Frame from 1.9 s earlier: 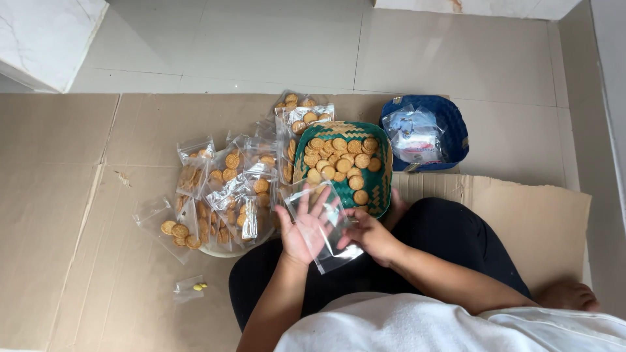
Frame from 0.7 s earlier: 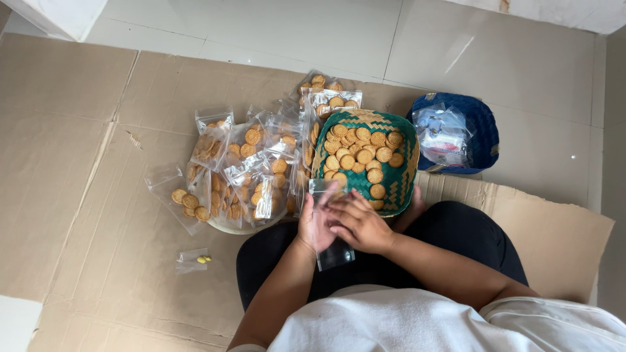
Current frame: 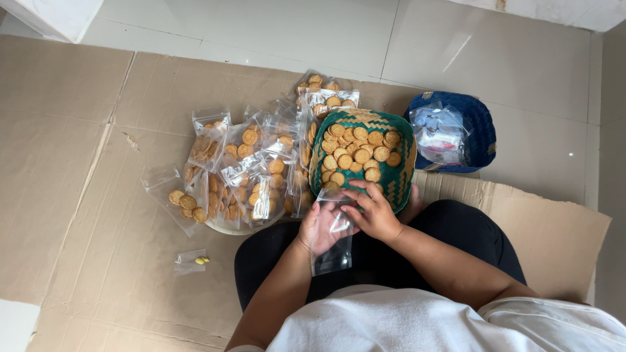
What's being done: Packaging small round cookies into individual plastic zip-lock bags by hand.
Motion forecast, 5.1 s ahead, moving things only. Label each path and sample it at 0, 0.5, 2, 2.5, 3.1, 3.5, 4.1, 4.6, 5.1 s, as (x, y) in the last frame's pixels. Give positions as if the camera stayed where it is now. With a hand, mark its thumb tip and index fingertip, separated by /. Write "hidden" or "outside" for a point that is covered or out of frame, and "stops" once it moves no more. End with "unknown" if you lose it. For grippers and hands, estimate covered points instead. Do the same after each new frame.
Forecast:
clear zip-lock bag: (332, 231) (333, 237) (330, 211) (331, 213) (335, 217) stops
round golden cookie: hidden hidden hidden hidden (358, 168) (360, 192) (349, 200) (337, 200) (329, 238)
left hand: (315, 201)/(346, 193) (324, 206)/(353, 202) (314, 192)/(335, 191) (316, 191)/(339, 193) (325, 193)/(348, 199) (333, 199)/(351, 205) (335, 202)/(351, 207) (317, 205)/(341, 201) (319, 199)/(349, 200)
right hand: (342, 207)/(342, 189) (347, 207)/(354, 206) (372, 190)/(380, 184) (367, 192)/(372, 185) (367, 169)/(368, 152) (361, 192)/(359, 186) (366, 175)/(358, 175) (370, 184)/(367, 170) (363, 169)/(361, 162)

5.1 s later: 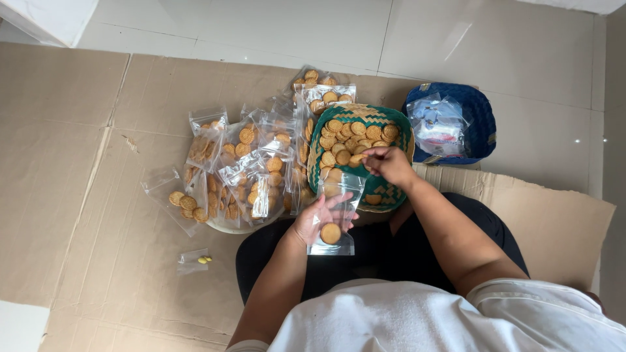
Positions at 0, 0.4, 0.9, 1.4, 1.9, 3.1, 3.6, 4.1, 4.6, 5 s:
clear zip-lock bag: (335, 215) (335, 216) (336, 216) (348, 207) (341, 194) (348, 198) (345, 195) (329, 225) (335, 224) (334, 229)
round golden cookie: (331, 234) (330, 235) (331, 235) (349, 226) (344, 213) (344, 217) (346, 217) (333, 247) (335, 246) (333, 251)
round golden cookie: (358, 157) (359, 165) (336, 216) (352, 204) (339, 193) (343, 199) (344, 197) (331, 224) (336, 226) (335, 231)
round golden cookie: hidden hidden hidden hidden hidden (365, 151) (360, 156) (355, 163) (350, 169) (343, 196)
left hand: (320, 195)/(350, 195) (320, 195)/(352, 198) (322, 192)/(353, 199) (342, 213)/(348, 207) (344, 213)/(341, 194) (347, 217)/(344, 197) (348, 217)/(344, 195) (290, 189)/(342, 193) (312, 201)/(352, 195) (317, 207)/(352, 197)
right hand: (364, 163)/(361, 157) (365, 163)/(365, 150) (359, 195)/(352, 190) (357, 184)/(358, 178) (364, 174)/(364, 160) (371, 149)/(368, 140) (359, 166)/(363, 159) (336, 189)/(345, 186) (355, 171)/(359, 158) (346, 192)/(339, 184)

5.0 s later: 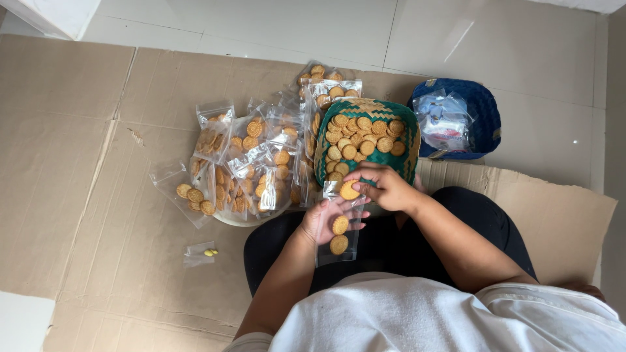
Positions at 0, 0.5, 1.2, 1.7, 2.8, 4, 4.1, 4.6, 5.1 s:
clear zip-lock bag: (339, 223) (339, 230) (344, 238) (341, 237) (358, 205) (350, 205) (351, 207) (347, 206) (347, 226)
round golden cookie: (338, 244) (339, 249) (332, 260) (335, 259) (346, 226) (336, 224) (339, 226) (339, 225) (341, 247)
round golden cookie: (340, 225) (340, 230) (342, 242) (343, 239) (357, 211) (359, 211) (357, 212) (355, 207) (354, 233)
round golden cookie: (350, 190) (351, 206) (365, 218) (359, 183) (353, 201) (350, 206) (351, 208) (341, 202) (345, 218)
left hand: (323, 200)/(357, 191) (330, 205)/(354, 194) (346, 223)/(361, 212) (342, 220)/(365, 198) (359, 216)/(360, 208) (347, 202)/(346, 200) (352, 208)/(350, 201) (352, 216)/(341, 192) (355, 225)/(352, 205)
right hand: (353, 186)/(346, 178) (346, 206)/(354, 202) (356, 210)/(358, 213) (357, 175)/(355, 174) (376, 214)/(360, 202) (365, 212)/(357, 204) (362, 209)/(357, 202) (365, 212)/(351, 202) (368, 213)/(356, 217)

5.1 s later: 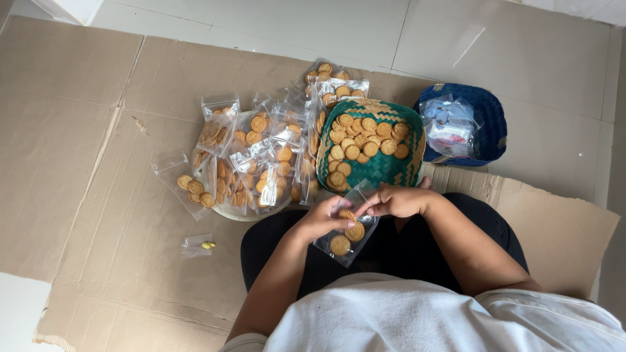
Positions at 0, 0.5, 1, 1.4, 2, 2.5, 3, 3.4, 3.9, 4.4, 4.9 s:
clear zip-lock bag: (347, 225) (343, 208) (340, 206) (341, 206) (342, 210) (343, 211) (344, 208) (344, 213) (348, 207) (351, 205) (355, 204)
round golden cookie: (340, 245) (341, 231) (337, 230) (338, 230) (338, 234) (338, 232) (339, 234) (342, 240) (345, 232) (348, 230) (351, 229)
round golden cookie: (354, 232) (347, 212) (343, 212) (344, 212) (345, 216) (345, 214) (347, 218) (349, 224) (353, 217) (357, 216) (361, 214)
round golden cookie: (346, 216) (333, 201) (331, 201) (332, 201) (334, 204) (333, 203) (335, 204) (337, 208) (344, 209) (347, 207) (351, 206)
round golden cookie: hidden hidden hidden (364, 151) (369, 161) (347, 190) (354, 203) (357, 209) (360, 205) (364, 204) (368, 202)
left hand: (356, 224)/(353, 204) (345, 206)/(341, 194) (341, 204)/(337, 190) (343, 205)/(338, 191) (344, 208)/(340, 194) (345, 207)/(340, 194) (348, 210)/(344, 195) (350, 213)/(347, 198) (324, 225)/(317, 199) (196, 246)/(168, 248) (184, 253)/(178, 245)
right hand: (370, 213)/(357, 216) (366, 153)/(367, 139) (372, 170)/(366, 161) (367, 154)/(368, 140) (371, 158)/(370, 156) (358, 183)/(361, 183) (358, 202)/(356, 193) (357, 204)/(356, 195) (365, 195)/(361, 189) (369, 193)/(365, 188) (375, 192)/(370, 188)

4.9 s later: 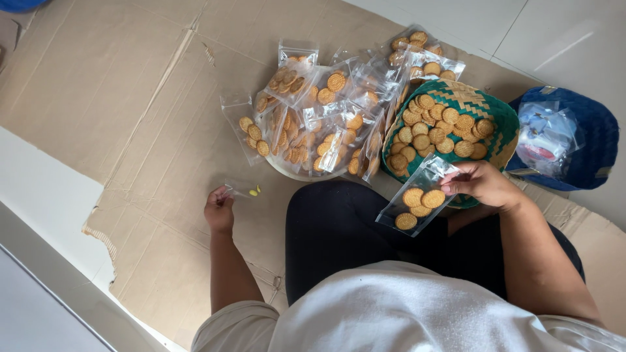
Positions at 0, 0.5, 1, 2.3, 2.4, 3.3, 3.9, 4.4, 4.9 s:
clear zip-lock bag: (418, 197) (416, 197) (416, 198) (416, 194) (417, 193) (412, 205) (404, 216) (408, 219) (402, 215)
round golden cookie: (406, 221) (405, 222) (405, 225) (403, 218) (404, 216) (404, 232) (396, 240) (396, 245) (394, 240)
round golden cookie: (421, 209) (421, 209) (419, 212) (416, 206) (419, 205) (417, 214) (408, 227) (409, 231) (406, 225)
round golden cookie: (413, 198) (412, 197) (411, 199) (408, 193) (411, 193) (406, 197) (395, 206) (399, 214) (395, 215)
round golden cookie: (433, 198) (433, 198) (431, 200) (428, 195) (431, 195) (424, 200) (417, 210) (420, 205) (411, 199)
tiny clear plastic pouch: (240, 190) (216, 196) (224, 194) stops
left hand: (230, 196)/(225, 188) (240, 200)/(229, 189) (271, 188)/(258, 185) outside unknown
right hand: (444, 191)/(440, 185) (444, 191)/(439, 184) (440, 192)/(436, 186) (436, 187)/(434, 181) (441, 186)/(438, 182) (435, 190)/(433, 184) (420, 199)/(420, 195) (429, 210)/(425, 197) (422, 198)/(418, 190)

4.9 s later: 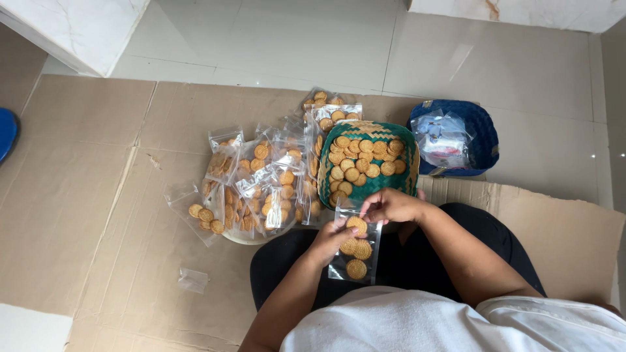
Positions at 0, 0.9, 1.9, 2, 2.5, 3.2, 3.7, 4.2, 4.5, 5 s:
clear zip-lock bag: (355, 242) (349, 234) (358, 234) (359, 235) (364, 232) (362, 232) (364, 229) (382, 212) (381, 162) (336, 89)
round golden cookie: (356, 269) (353, 256) (374, 247) (375, 251) (379, 248) (378, 253) (381, 247) (402, 223) (379, 186) (338, 106)
round golden cookie: (362, 250) (357, 238) (368, 233) (368, 235) (371, 232) (372, 235) (373, 230) (394, 212) (388, 171) (344, 97)
round golden cookie: (349, 245) (344, 239) (359, 240) (359, 243) (362, 242) (362, 242) (365, 239) (388, 223) (374, 171) (332, 97)
round golden cookie: (357, 226) (346, 220) (348, 227) (349, 230) (353, 227) (351, 224) (354, 225) (376, 214) (380, 153) (335, 86)
left hand: (361, 228)/(362, 220) (354, 222)/(354, 208) (347, 212)/(347, 210) (344, 210)/(343, 209) (341, 208)/(341, 208) (339, 208)/(340, 205) (343, 208)/(345, 206) (356, 212)/(358, 214) (361, 213)/(362, 220) (361, 224)/(365, 212)
right hand: (366, 222)/(361, 216) (352, 209)/(356, 201) (346, 208)/(348, 209) (346, 209)/(348, 209) (350, 204)/(353, 202) (352, 197)/(356, 200) (349, 199)/(355, 201) (374, 188)/(378, 188) (405, 138)/(408, 137) (357, 78)/(354, 72)

